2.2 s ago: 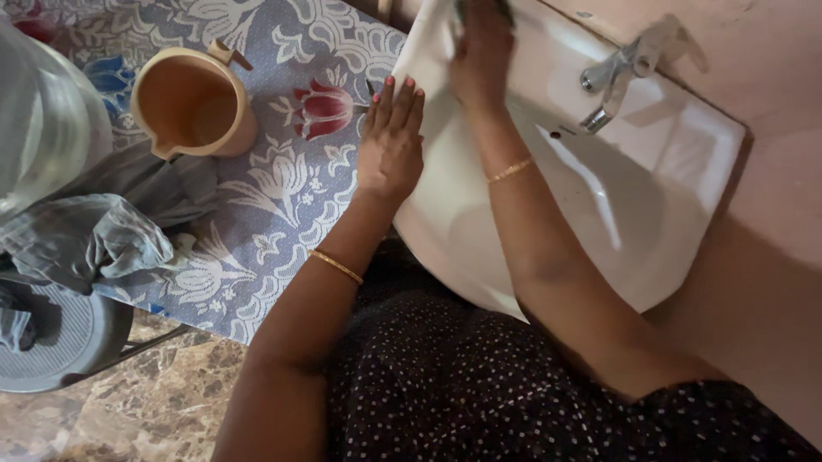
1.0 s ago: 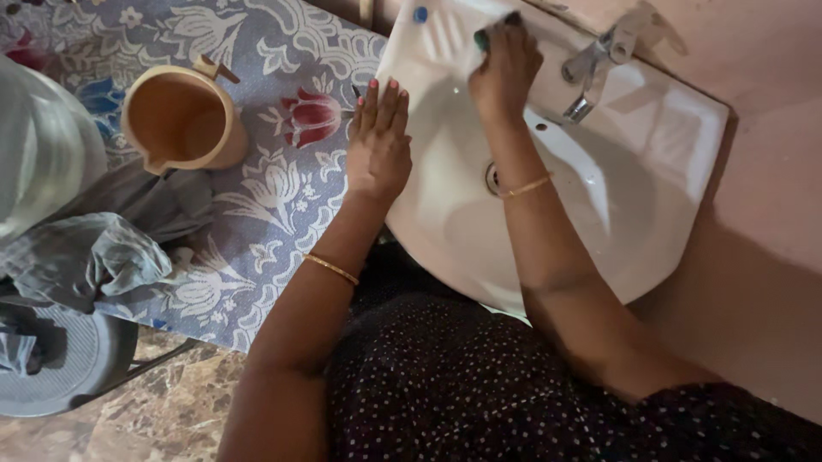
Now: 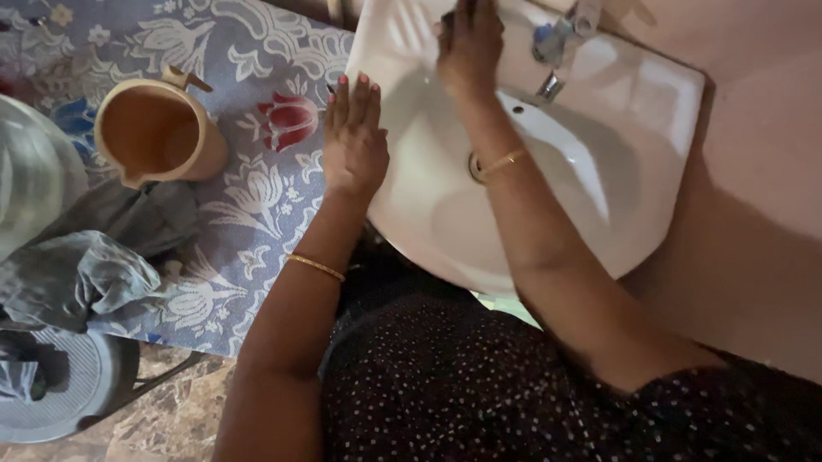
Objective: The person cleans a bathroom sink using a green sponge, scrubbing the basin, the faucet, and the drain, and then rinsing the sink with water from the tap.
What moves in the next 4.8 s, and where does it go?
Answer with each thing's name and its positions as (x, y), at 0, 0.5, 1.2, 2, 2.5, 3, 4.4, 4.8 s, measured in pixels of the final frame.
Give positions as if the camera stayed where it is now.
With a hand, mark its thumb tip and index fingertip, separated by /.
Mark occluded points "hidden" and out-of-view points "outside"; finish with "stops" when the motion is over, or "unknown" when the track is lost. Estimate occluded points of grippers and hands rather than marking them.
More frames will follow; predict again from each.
green scrub sponge: (460, 23) (475, 25) (413, 16) (399, 49) (398, 19) hidden (443, 10) outside
right hand: (441, 28)/outside (446, 46)/(455, 6) (413, 29)/outside (402, 63)/(388, 14) (401, 36)/(388, 11) unknown

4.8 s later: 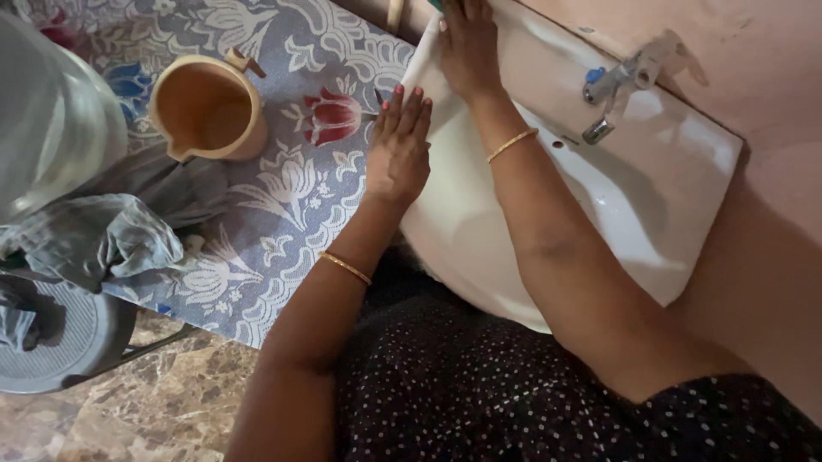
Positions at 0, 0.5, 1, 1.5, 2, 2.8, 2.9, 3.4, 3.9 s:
green scrub sponge: (441, 5) (437, 17) (574, 59) (441, 70) (426, 103) (422, 93) (403, 123) (422, 102) (390, 187)
left hand: (423, 143)/(426, 97) (412, 143)/(412, 95) (419, 142)/(414, 97) (424, 123)/(413, 82) (440, 164)/(444, 117) (439, 144)/(432, 82) (425, 179)/(413, 111) (446, 161)/(431, 90) (418, 238)/(396, 166)
right hand: (442, 27)/outside (436, 49)/(431, 11) (527, 73)/(565, 47) (429, 105)/(435, 66) (459, 196)/(453, 179) (569, 252)/(574, 251) (569, 253)/(574, 251) (564, 258)/(569, 255) (563, 261)/(567, 258)

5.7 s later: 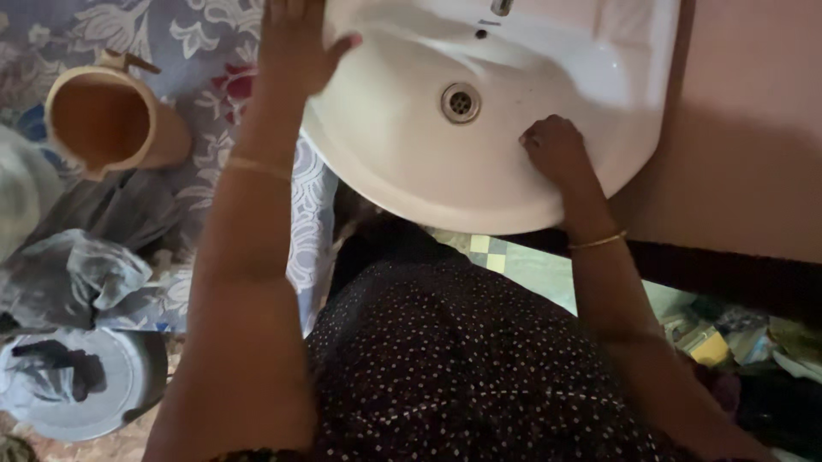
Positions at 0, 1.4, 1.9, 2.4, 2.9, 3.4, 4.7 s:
green scrub sponge: hidden (462, 192) (506, 177) (518, 188) (491, 181) (535, 178) (544, 172)
left hand: (361, 32)/outside (500, 245)/(469, 176) (534, 225)/(513, 176) (562, 252)/(526, 181) (527, 237)/(494, 175) (577, 227)/(543, 165) (439, 149)/(419, 152)
right hand: (523, 140)/(527, 138) (627, 85)/(629, 82) (596, 74)/(599, 95) (619, 76)/(606, 87) (644, 77)/(620, 95) (661, 82)/(641, 88) (534, 176)/(533, 173)

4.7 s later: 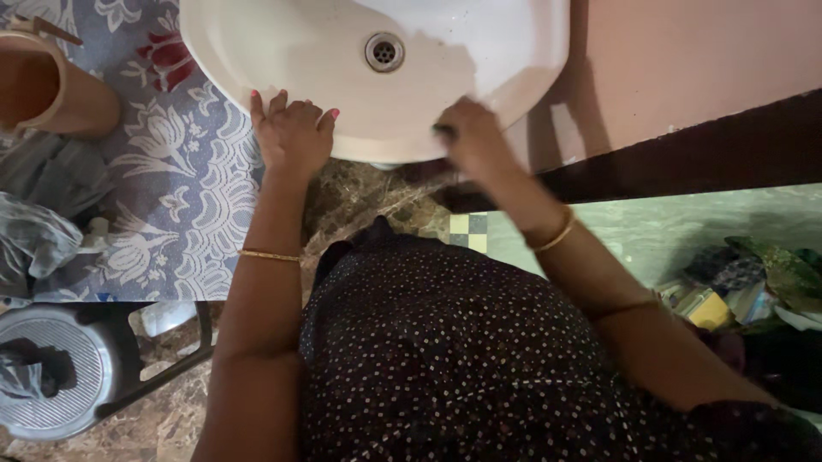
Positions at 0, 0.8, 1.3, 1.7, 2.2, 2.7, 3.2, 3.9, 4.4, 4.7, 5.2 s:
green scrub sponge: (451, 130) (476, 82) (465, 38) (468, 32) (448, 62) (476, 27) (449, 97) (458, 106) (365, 141) (514, 52) (430, 131)
right hand: (439, 134)/(440, 132) (474, 81)/(480, 76) (450, 80)/(454, 40) (452, 59)/(470, 15) (449, 82)/(453, 56) (468, 57)/(474, 36) (450, 108)/(456, 84) (451, 120)/(454, 84) (354, 135)/(368, 132) (510, 61)/(518, 44) (417, 129)/(433, 128)

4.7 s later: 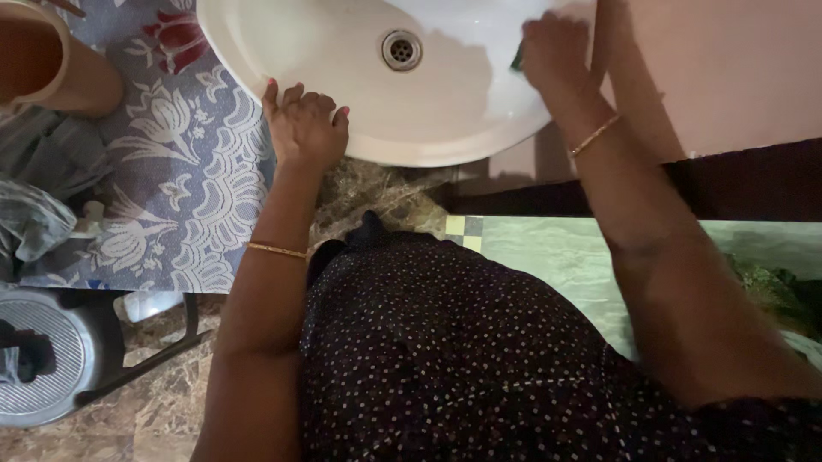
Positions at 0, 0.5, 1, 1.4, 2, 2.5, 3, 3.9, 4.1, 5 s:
green scrub sponge: (524, 55) (436, 129) (384, 130) (470, 95) (391, 87) (324, 81) (321, 71) outside outside outside
left hand: (343, 110)/(330, 112) (342, 109)/(329, 112) (343, 113)/(329, 115) (340, 111)/(328, 109) (458, 131)/(453, 114) (379, 121)/(356, 80) (368, 110)/(350, 68) (338, 57)/(344, 10) (342, 49)/(359, 12) outside
right hand: (520, 64)/(528, 48) (423, 127)/(439, 127) (393, 128)/(389, 126) (458, 97)/(473, 89) (507, 106)/(502, 97) (514, 87)/(514, 86) (506, 95)/(514, 98) (513, 96)/(521, 101) (516, 94)/(524, 102) (521, 95)/(528, 101)

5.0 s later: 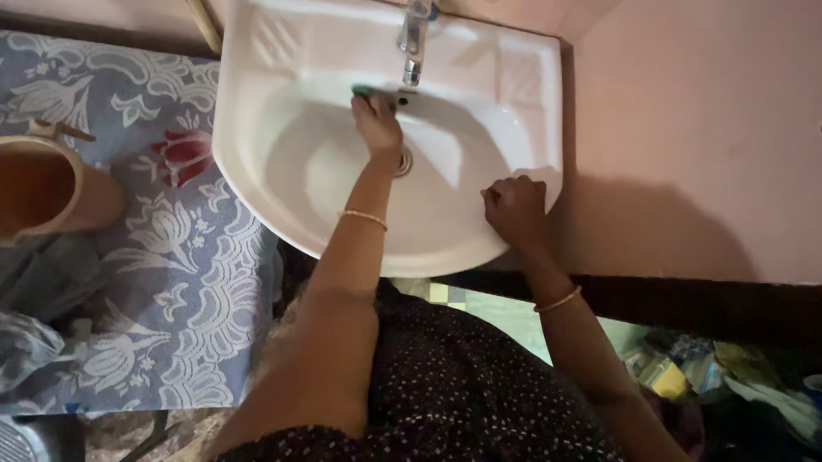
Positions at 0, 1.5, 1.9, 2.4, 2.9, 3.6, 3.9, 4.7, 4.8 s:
green scrub sponge: (370, 96) (381, 90) (333, 108) (410, 104) (459, 119) (456, 123) (318, 116) (305, 103) (332, 103)
left hand: (376, 98)/(372, 100) (408, 94)/(381, 82) (352, 102)/(330, 114) (422, 96)/(397, 93) (474, 117)/(445, 118) (477, 122)/(437, 121) (360, 105)/(342, 117) (365, 100)/(311, 101) (400, 101)/(341, 96)

